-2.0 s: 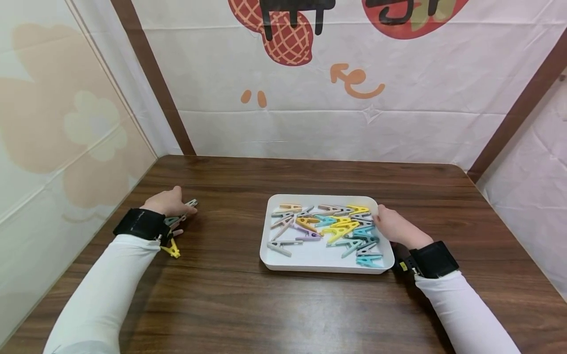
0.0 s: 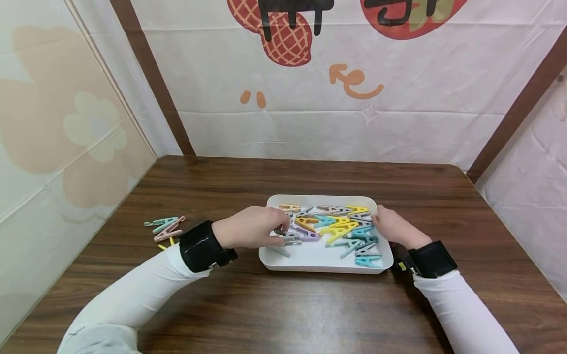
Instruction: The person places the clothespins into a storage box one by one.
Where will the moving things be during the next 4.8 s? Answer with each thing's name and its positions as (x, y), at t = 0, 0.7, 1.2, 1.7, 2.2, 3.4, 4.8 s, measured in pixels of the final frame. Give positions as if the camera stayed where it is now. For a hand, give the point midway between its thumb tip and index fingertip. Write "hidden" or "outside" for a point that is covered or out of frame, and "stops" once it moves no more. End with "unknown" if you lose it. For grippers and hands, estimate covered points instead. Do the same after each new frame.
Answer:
gray clothespin: (289, 238) (281, 259) stops
mint green clothespin: (163, 223) (163, 223) (163, 223) (163, 223) hidden (165, 221) (291, 220)
left hand: (273, 238) (266, 257) (265, 258) (261, 248) (185, 214) (149, 224) (278, 224)

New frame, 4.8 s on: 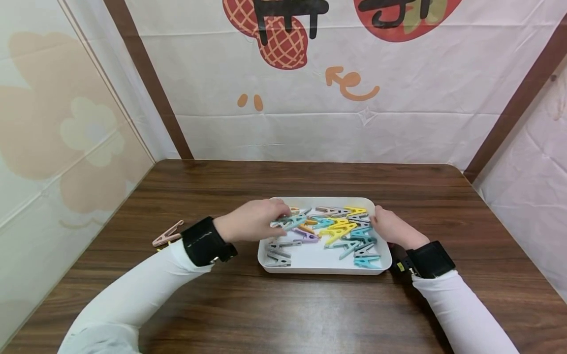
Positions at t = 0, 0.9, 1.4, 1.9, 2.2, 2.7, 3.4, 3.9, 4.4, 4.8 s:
mint green clothespin: (290, 222) (312, 251) (308, 251) stops
pink clothespin: (167, 235) (167, 235) (167, 235) (167, 235) (167, 235) (167, 235) (171, 229) (175, 224) (187, 213) (225, 200)
left hand: (276, 226) (292, 254) (288, 256) (284, 245) (249, 218) (178, 217) (166, 231) (165, 231) (177, 219) (214, 208)

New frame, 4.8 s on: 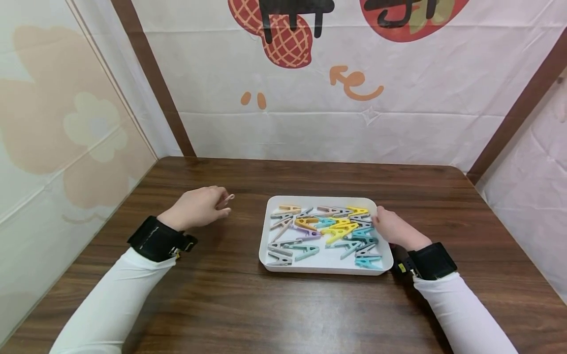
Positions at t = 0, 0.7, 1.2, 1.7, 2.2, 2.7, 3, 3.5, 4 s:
pink clothespin: (228, 199) (306, 222) (334, 245) (336, 256) (339, 260) (337, 261) (334, 257) (327, 251) (327, 251)
left hand: (216, 206) (294, 227) (321, 254) (320, 261) (327, 264) (325, 265) (318, 259) (311, 248) (230, 205)

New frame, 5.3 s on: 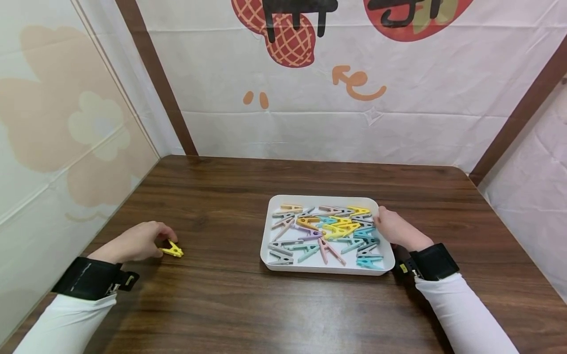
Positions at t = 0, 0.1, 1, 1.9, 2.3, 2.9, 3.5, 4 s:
yellow clothespin: (173, 251) (173, 250) (211, 214) (308, 233) (312, 257) (319, 261) stops
left hand: (157, 250) (157, 250) (194, 217) (288, 234) (294, 257) (305, 262) (295, 256) (259, 217)

